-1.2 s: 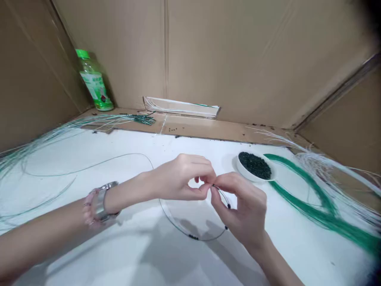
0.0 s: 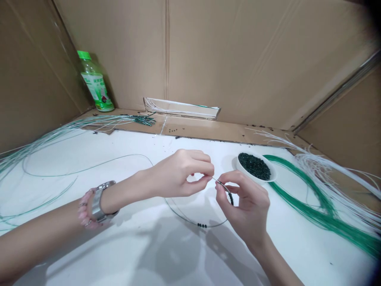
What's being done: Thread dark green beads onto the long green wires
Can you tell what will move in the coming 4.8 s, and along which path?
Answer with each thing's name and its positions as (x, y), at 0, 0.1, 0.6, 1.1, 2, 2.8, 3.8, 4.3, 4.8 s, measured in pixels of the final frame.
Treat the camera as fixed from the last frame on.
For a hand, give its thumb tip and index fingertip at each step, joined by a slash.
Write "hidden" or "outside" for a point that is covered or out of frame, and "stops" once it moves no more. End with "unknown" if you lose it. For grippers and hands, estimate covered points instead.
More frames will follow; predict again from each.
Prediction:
long green wire with dark green beads: (180, 216) (179, 214) (172, 205) (192, 206) (163, 210) (167, 209) (165, 205) (165, 207) (169, 206)
left hand: (207, 175)/(204, 188) (203, 173)/(202, 183) (210, 163)/(209, 153) (182, 207)/(176, 223) (161, 203)/(157, 203) (156, 203)/(149, 201) (158, 197)/(154, 204) (156, 197)/(151, 205) (157, 198)/(150, 205)
right hand: (219, 187)/(219, 189) (218, 186)/(219, 187) (227, 167)/(226, 170) (234, 175)/(231, 175) (165, 210)/(163, 208) (198, 215)/(194, 219) (183, 211)/(178, 215) (197, 211)/(194, 203) (213, 197)/(212, 187)

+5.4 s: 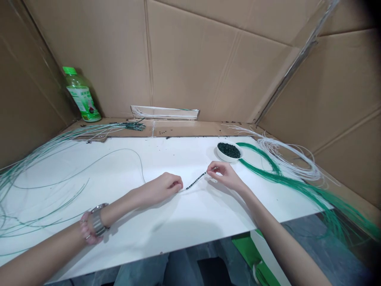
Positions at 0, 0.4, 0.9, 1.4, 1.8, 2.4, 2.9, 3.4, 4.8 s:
long green wire with dark green beads: (186, 189) (195, 184) (192, 181) (191, 181) (191, 182) (145, 191) (145, 193) (145, 192) (180, 171)
left hand: (183, 185)/(181, 194) (190, 185)/(189, 195) (187, 183)/(186, 192) (188, 184)/(185, 192) (189, 185)/(183, 193) (202, 173)/(195, 184) (197, 176)/(189, 185) (199, 175)/(190, 186) (177, 169)/(174, 176)
right hand: (206, 170)/(207, 173) (209, 165)/(207, 166) (204, 171)/(202, 174) (205, 171)/(204, 173) (208, 166)/(206, 167) (200, 171)/(199, 172) (202, 170)/(196, 174) (198, 173)/(197, 174) (223, 153)/(221, 152)

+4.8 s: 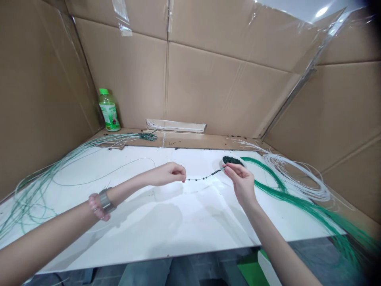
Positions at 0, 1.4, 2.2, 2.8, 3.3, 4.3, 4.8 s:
long green wire with dark green beads: (190, 180) (167, 68) (54, 134) (86, 140) (91, 136) hidden hidden
right hand: (228, 166)/(226, 165) (247, 151)/(249, 147) (167, 116)/(166, 117) (152, 125)/(153, 125) (173, 121)/(174, 120) (297, 178)/(298, 176) unknown

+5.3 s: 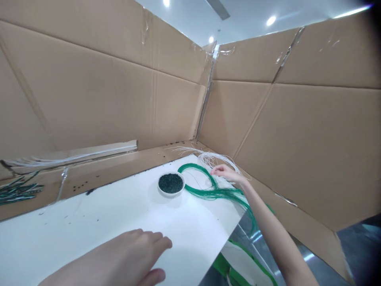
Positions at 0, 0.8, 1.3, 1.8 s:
thin green and white wire pair: (211, 173) (206, 189) (208, 180) (206, 171)
right hand: (211, 173)/(209, 171) (204, 187)/(202, 184) (206, 181)/(205, 178) (202, 176)/(200, 173)

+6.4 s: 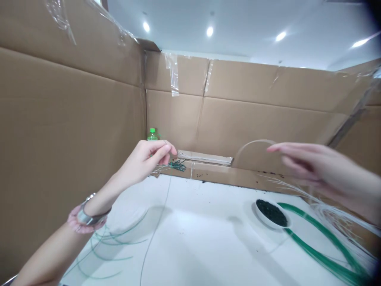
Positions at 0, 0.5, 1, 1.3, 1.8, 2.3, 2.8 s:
thin green and white wire pair: (170, 183) (206, 181) (199, 172) (204, 184) (218, 200) (201, 201) (209, 199)
left hand: (172, 149)/(176, 160) (202, 183)/(191, 191) (147, 159)/(141, 165) (185, 175)/(181, 182) (213, 199)/(202, 206) (214, 172)/(205, 186) (215, 185)/(212, 192)

